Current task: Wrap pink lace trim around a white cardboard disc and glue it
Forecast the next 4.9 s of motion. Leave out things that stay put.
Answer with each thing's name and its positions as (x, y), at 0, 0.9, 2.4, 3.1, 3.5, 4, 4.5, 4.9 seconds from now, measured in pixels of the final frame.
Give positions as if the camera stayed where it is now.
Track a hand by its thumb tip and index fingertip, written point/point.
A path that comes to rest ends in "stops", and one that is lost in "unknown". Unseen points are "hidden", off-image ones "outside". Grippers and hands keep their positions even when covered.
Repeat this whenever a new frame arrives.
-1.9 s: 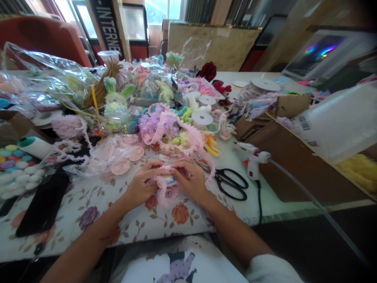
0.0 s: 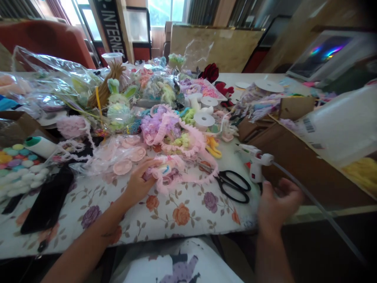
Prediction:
white cardboard disc with blue stripe and doll face: (164, 170) (163, 171) (155, 169) stops
pink ruffled lace trim: (171, 181) (171, 183) (158, 183) stops
white hot glue gun: (256, 160) (256, 159) (177, 180) (180, 180) (183, 179) (187, 179) (182, 179) (189, 178)
left hand: (159, 173)/(160, 163) (158, 175)/(163, 164) (151, 174)/(159, 160) stops
right hand: (264, 180)/(276, 176) (246, 165)/(250, 166) (175, 192)/(178, 198) (177, 192)/(182, 199) (179, 191)/(184, 200) (183, 189)/(184, 195) (177, 192)/(182, 197) (182, 189)/(181, 191)

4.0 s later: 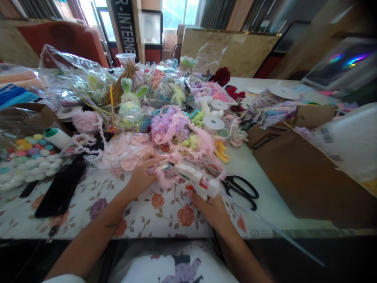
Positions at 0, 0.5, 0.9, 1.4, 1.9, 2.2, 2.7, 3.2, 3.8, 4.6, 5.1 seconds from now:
white cardboard disc with blue stripe and doll face: (164, 167) (164, 166) (164, 166) (164, 166) (164, 167) (161, 163) (162, 164) (165, 167) (163, 168) (167, 191) (168, 192)
pink ruffled lace trim: (167, 180) (166, 181) (167, 180) (167, 180) (169, 181) (173, 175) (174, 176) (174, 179) (166, 177) (168, 176) (165, 177)
white hot glue gun: (197, 179) (192, 179) (199, 179) (200, 178) (200, 184) (266, 180) (270, 165) (267, 169) stops
left hand: (161, 171)/(167, 157) (161, 171)/(167, 157) (159, 172)/(167, 157) (163, 171)/(166, 157) (160, 172)/(160, 154) (157, 166)/(155, 150) (158, 169)/(158, 153) (164, 171)/(166, 156) (163, 171)/(166, 157) (166, 190)/(173, 177) (167, 192)/(173, 179)
right hand: (190, 190)/(190, 196) (184, 192)/(188, 198) (189, 189)/(188, 192) (190, 189)/(193, 196) (193, 193)/(194, 198) (244, 186)/(242, 184) (257, 171)/(258, 172) (267, 187)/(267, 190) (165, 184)/(168, 177) (167, 175)/(168, 175) (167, 175)/(166, 176)

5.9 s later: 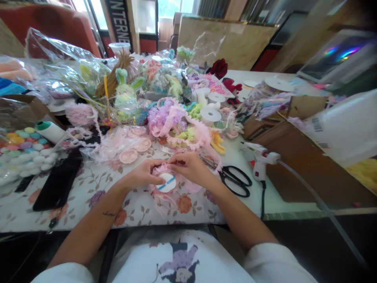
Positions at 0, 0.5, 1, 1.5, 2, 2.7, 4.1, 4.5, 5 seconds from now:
pink ruffled lace trim: (164, 168) (163, 169) (164, 167) (165, 166) (165, 167) (165, 167) (165, 168) (168, 164) (175, 165)
left hand: (167, 182)/(173, 168) (167, 183)/(173, 169) (167, 181)/(173, 165) (166, 179)/(171, 162) (168, 180)/(172, 162) (168, 180)/(173, 163) (167, 181)/(173, 165) (166, 177)/(170, 159) (167, 175)/(170, 158)
right hand: (168, 165)/(168, 167) (170, 166)/(169, 167) (170, 166)/(168, 167) (173, 167)/(171, 164) (173, 168)/(170, 163) (173, 169)/(170, 165) (172, 169)/(170, 166) (173, 166)/(171, 163) (176, 161)/(175, 159)

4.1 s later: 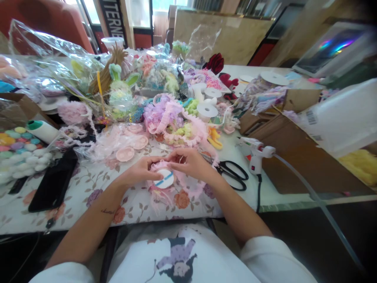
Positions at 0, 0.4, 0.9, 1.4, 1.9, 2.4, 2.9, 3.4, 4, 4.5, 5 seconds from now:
white cardboard disc with blue stripe and doll face: (164, 178) (163, 174) (163, 172) (162, 166) (165, 168) (164, 167) (165, 168) (166, 168) (166, 166) stops
pink ruffled lace trim: (162, 165) (165, 161) (172, 161) (173, 159) (168, 155) (167, 155) (166, 156) (166, 157) (168, 154) (169, 150) (167, 151)
left hand: (165, 177)/(170, 162) (163, 173)/(167, 156) (164, 172)/(167, 155) (162, 166)/(164, 150) (166, 166)/(165, 152) (165, 166)/(165, 151) (167, 168)/(166, 152) (166, 168)/(167, 153) (166, 165)/(165, 149) (158, 154)/(159, 148) (157, 154)/(159, 151)
right hand: (169, 165)/(167, 163) (170, 162)/(168, 159) (173, 158)/(172, 156) (174, 151)/(173, 149) (173, 156)/(173, 159) (172, 156)/(173, 158) (172, 157)/(173, 158) (170, 158)/(171, 156) (167, 166)/(170, 151) (169, 161)/(169, 150) (167, 163)/(169, 153)

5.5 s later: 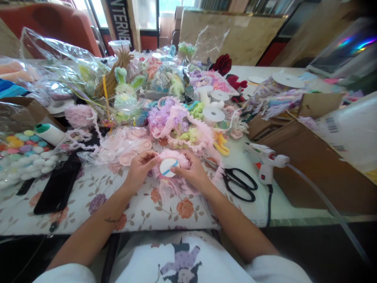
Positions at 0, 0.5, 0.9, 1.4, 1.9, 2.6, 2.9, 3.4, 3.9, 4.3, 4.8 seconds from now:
white cardboard disc with blue stripe and doll face: (169, 167) (170, 164) (170, 163) (174, 158) (174, 159) (171, 165) (172, 163) (165, 179) (164, 181) (165, 181) (167, 179)
pink ruffled lace trim: (171, 154) (171, 152) (172, 150) (174, 146) (175, 146) (172, 152) (173, 150) (172, 166) (174, 170) (175, 170) (175, 166)
left hand: (160, 158)/(159, 157) (158, 156)/(157, 147) (160, 160)/(157, 160) (161, 158)/(158, 160) (160, 157)/(158, 154) (160, 160)/(159, 160) (160, 161)/(159, 151) (160, 161)/(161, 152) (167, 165)/(171, 163) (168, 167)/(171, 166) (167, 171)/(169, 157)
right hand: (171, 168)/(176, 158) (172, 165)/(176, 155) (173, 163)/(176, 153) (177, 158)/(180, 150) (177, 159)/(181, 149) (174, 167)/(177, 154) (176, 164)/(178, 152) (167, 176)/(169, 166) (166, 180)/(167, 168) (165, 180)/(167, 168) (168, 174)/(170, 159)

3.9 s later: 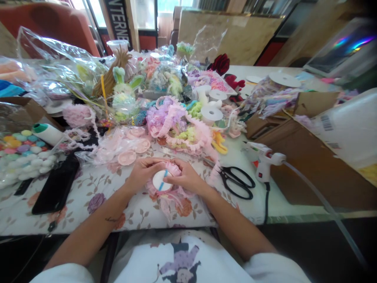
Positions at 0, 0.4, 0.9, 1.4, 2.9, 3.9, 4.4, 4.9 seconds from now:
white cardboard disc with blue stripe and doll face: (163, 180) (163, 180) (165, 177) (162, 171) (164, 169) (165, 162) (170, 165) (169, 167)
pink ruffled lace trim: (172, 169) (173, 169) (173, 165) (171, 159) (169, 186) (172, 180) (176, 183) (175, 185)
left hand: (165, 164)/(169, 162) (166, 166)/(169, 164) (165, 170)/(168, 156) (163, 167)/(162, 155) (162, 169)/(167, 164) (161, 166)/(163, 157) (159, 160)/(165, 152) (161, 165)/(167, 152)
right hand: (164, 179)/(165, 167) (163, 179)/(165, 167) (166, 173)/(168, 158) (174, 160)/(175, 152) (172, 175)/(167, 177) (180, 167)/(179, 142) (170, 171)/(172, 151) (169, 173)/(171, 152)

